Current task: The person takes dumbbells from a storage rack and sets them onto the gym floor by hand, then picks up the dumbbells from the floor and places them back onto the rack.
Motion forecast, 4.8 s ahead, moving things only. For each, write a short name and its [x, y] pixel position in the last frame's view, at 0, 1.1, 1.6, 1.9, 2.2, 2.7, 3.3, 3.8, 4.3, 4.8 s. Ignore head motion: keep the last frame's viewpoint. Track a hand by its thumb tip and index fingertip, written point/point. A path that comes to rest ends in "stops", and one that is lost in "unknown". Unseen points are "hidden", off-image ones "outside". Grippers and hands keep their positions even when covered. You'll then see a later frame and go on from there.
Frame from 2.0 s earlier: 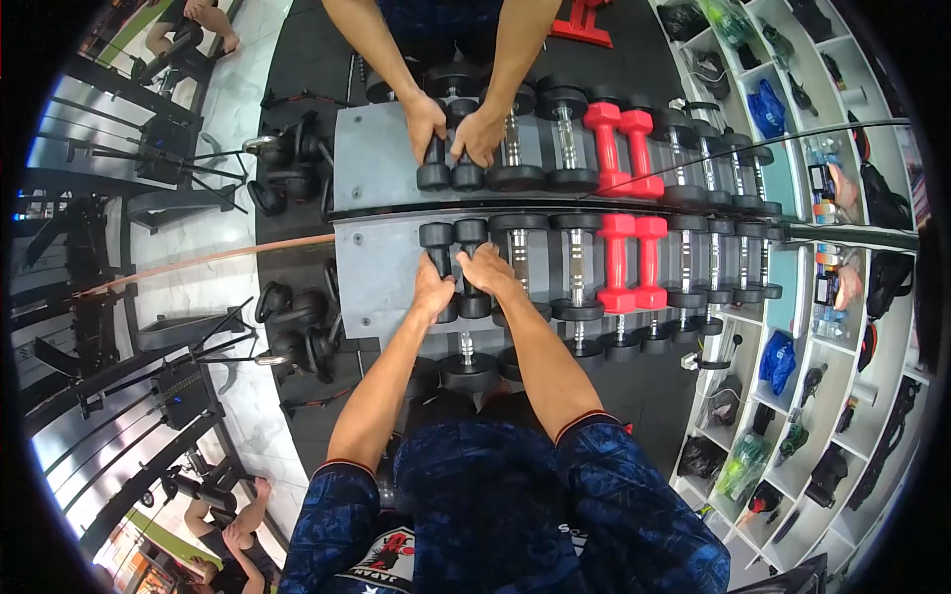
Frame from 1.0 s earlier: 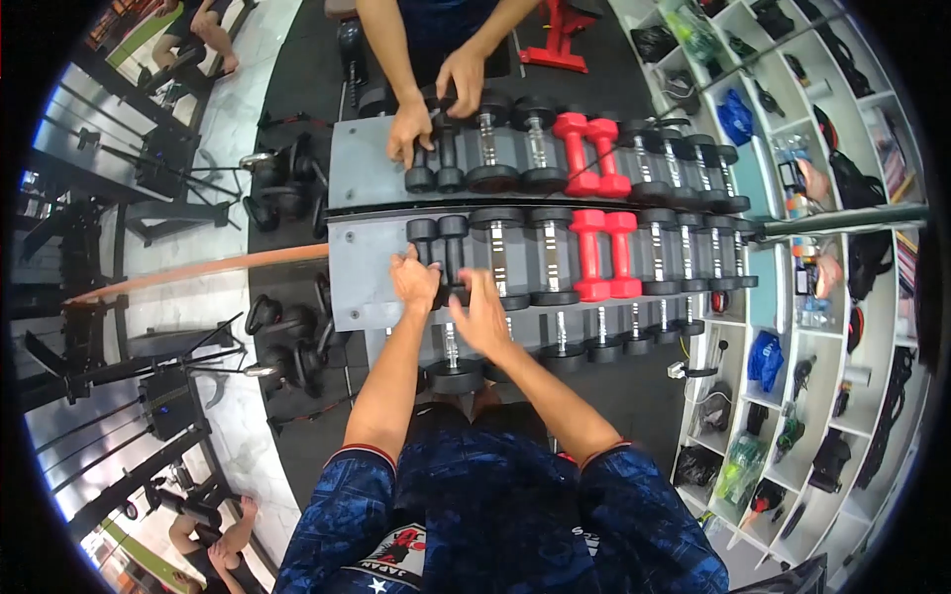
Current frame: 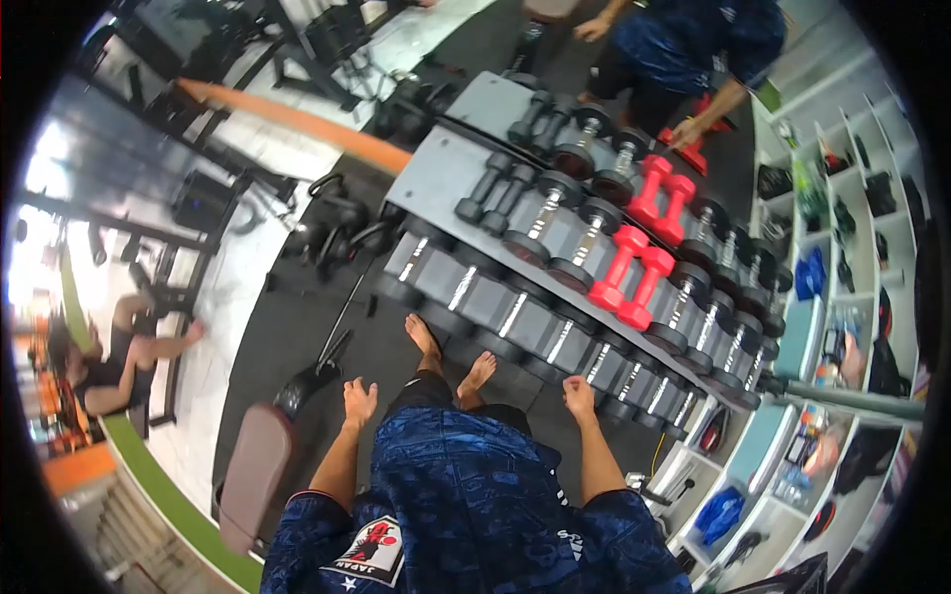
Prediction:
left hand: [374, 386]/[360, 378] [419, 560]/[425, 557] [453, 576]/[456, 571] [432, 591]/[435, 586] outside outside outside [340, 553]/[341, 553] [346, 517]/[341, 518] [345, 520]/[347, 519]
right hand: [565, 382]/[567, 381] [405, 455]/[405, 450] [357, 501]/[357, 496] [323, 521]/[325, 518] [302, 545]/[302, 543] [313, 583]/[310, 578] [307, 578]/[306, 573] [330, 533]/[329, 528] [351, 509]/[353, 500] [342, 517]/[347, 516]

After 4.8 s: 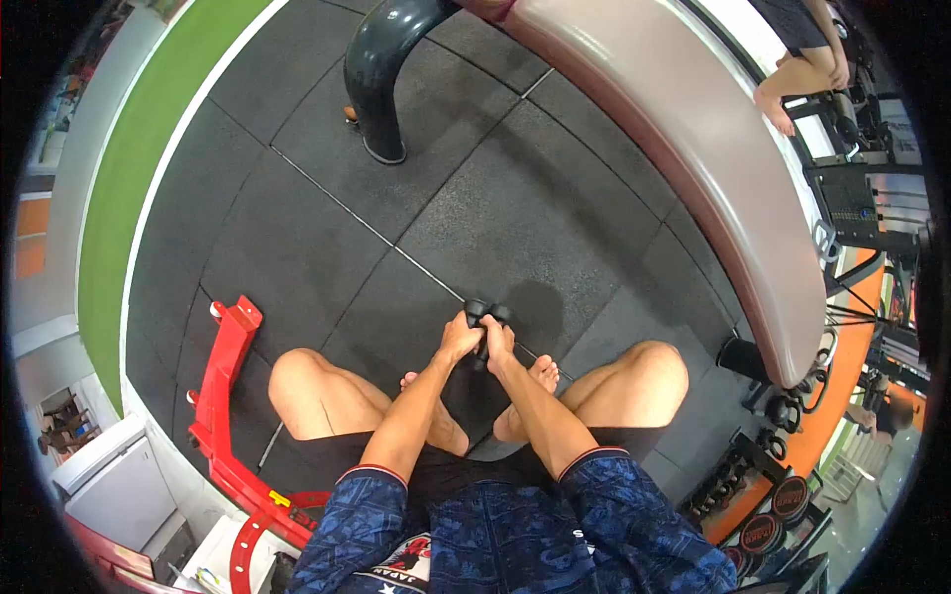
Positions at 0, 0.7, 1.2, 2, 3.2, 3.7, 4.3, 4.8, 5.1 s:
small black dumbbell: [471, 330] [510, 589] hidden hidden hidden hidden [843, 544] [859, 509] [860, 509]
small black dumbbell: [492, 333] [583, 577] hidden hidden hidden outside [817, 554] [809, 543] [808, 542]
left hand: [478, 326]/[472, 323] [572, 583]/outside unknown
right hand: [487, 320]/[486, 327] [574, 553]/[563, 583] unknown

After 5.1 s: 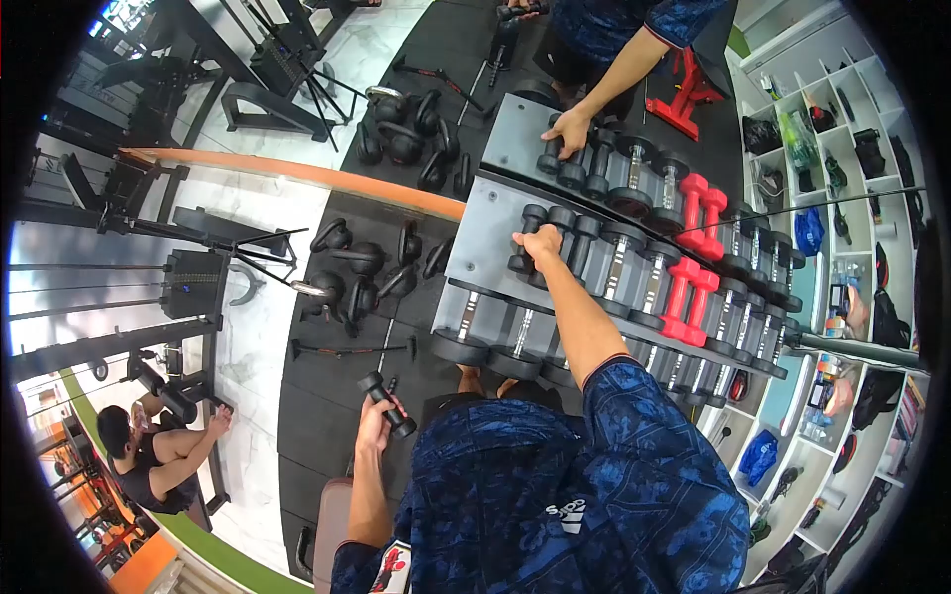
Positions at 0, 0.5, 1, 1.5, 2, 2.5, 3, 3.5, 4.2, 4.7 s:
small black dumbbell: [388, 405] [393, 414] [397, 408] [463, 269] [495, 227] [504, 229] stops
left hand: [392, 406]/[389, 395] [398, 416]/[394, 404] [406, 404]/[399, 395] [474, 271]/[463, 254] [507, 232]/[489, 208] [514, 233]/[499, 213] [502, 249]/[494, 230] [441, 329]/[439, 321] [466, 396]/[467, 391] [450, 432]/[450, 428]
right hand: [514, 238]/[533, 236] [513, 241]/[537, 236] [557, 257]/[559, 252] [601, 410]/[603, 409] [588, 477]/[591, 473] [595, 474]/[598, 469] [603, 451]/[603, 448] [761, 474]/[764, 463] outside [638, 404]/[635, 396]

